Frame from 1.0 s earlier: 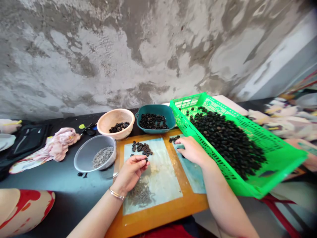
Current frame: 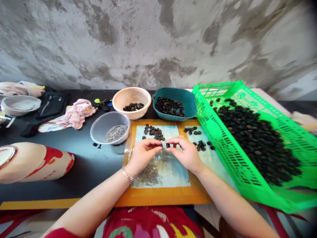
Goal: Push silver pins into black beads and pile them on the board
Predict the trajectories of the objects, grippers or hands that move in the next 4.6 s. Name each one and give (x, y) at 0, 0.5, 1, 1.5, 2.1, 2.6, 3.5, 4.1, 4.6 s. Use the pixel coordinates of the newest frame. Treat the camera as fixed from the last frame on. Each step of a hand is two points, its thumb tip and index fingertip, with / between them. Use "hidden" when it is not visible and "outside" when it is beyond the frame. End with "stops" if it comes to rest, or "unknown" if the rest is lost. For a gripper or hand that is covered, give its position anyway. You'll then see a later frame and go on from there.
round black bead: (168, 145) (168, 148) (168, 150) (166, 150) (166, 151) (166, 155) stops
left hand: (163, 148)/(161, 144) (164, 151)/(162, 146) (165, 152)/(163, 147) (164, 149)/(163, 146) (164, 150)/(164, 150) (166, 152)/(166, 156) stops
right hand: (167, 148)/(167, 144) (167, 151)/(168, 146) (166, 153)/(168, 150) (164, 154)/(165, 149) (165, 155)/(166, 150) (163, 158)/(168, 156) (161, 160)/(158, 154) (162, 160)/(159, 154) (163, 158)/(159, 157)

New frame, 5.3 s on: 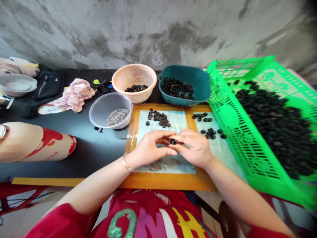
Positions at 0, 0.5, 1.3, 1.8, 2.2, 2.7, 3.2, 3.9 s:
left hand: (178, 153)/(175, 133) (179, 150)/(178, 137) (172, 144)/(169, 145) (174, 144)/(168, 145) (175, 143)/(170, 146) (174, 147)/(171, 146) (178, 152)/(175, 138) (176, 150)/(177, 136)
right hand: (171, 143)/(168, 140) (172, 142)/(168, 141) (171, 148)/(167, 139) (171, 148)/(165, 140) (172, 147)/(165, 141) (171, 151)/(166, 145) (175, 147)/(169, 142) (172, 143)/(169, 141)

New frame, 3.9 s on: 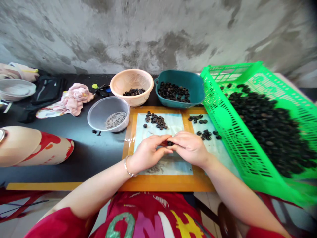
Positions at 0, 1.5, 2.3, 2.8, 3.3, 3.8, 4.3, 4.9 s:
round black bead: (170, 143) (181, 136) hidden hidden hidden hidden hidden hidden
left hand: (172, 151)/(173, 137) (160, 129)/(160, 131) (148, 118)/(148, 119) (151, 133)/(153, 129) (147, 133)/(149, 136) (152, 134)/(153, 132) (149, 146)/(152, 145) (155, 136)/(155, 135)
right hand: (169, 144)/(165, 143) (178, 138)/(175, 136) (187, 122)/(183, 119) (163, 136)/(162, 135) (153, 145)/(155, 146) (158, 132)/(157, 135) (157, 152)/(160, 151) (171, 88)/(174, 83)

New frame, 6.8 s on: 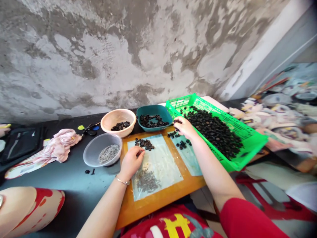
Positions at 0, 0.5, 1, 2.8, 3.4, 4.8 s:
handful of black beads: (177, 122) (173, 136) (175, 138) hidden hidden hidden
handful of small black caps: hidden hidden hidden (117, 126) (141, 133) (142, 146)
left hand: (143, 152)/(144, 152) (143, 152)/(144, 152) (144, 152)/(144, 151) (142, 152)/(144, 150) (137, 150)/(134, 140) (135, 155)/(130, 142)
right hand: (174, 123)/(172, 122) (176, 137)/(175, 136) (174, 141)/(174, 136) (113, 127)/(115, 124) (136, 139)/(137, 137) (146, 158)/(143, 141)

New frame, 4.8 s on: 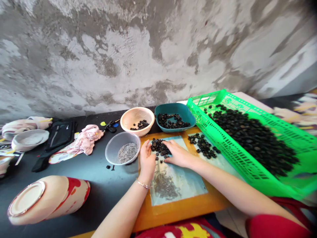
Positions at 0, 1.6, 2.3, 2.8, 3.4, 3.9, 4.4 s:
handful of black beads: hidden hidden (175, 111) (204, 131) (194, 140) hidden hidden
left hand: (153, 156)/(148, 141) (153, 150)/(153, 143) stops

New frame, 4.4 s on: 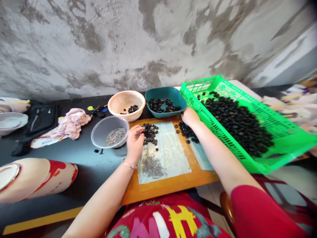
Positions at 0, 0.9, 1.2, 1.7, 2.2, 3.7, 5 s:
small black cap: hidden (145, 137) (157, 149) (158, 145) (159, 145) (159, 141) (159, 142)
round black bead: hidden hidden hidden hidden hidden (178, 131) (162, 141)
left hand: (143, 134)/(144, 129) (147, 137)/(150, 134) (158, 151)/(159, 146) (160, 147)/(158, 144) (162, 148)/(158, 146) (160, 143)/(159, 140) (162, 144)/(160, 142)
right hand: (181, 113)/(181, 112) (153, 150)/(154, 152) (164, 141)/(163, 143) (161, 144)/(162, 141) (163, 146)/(162, 142) (177, 133)/(177, 132) (163, 143)/(161, 138)

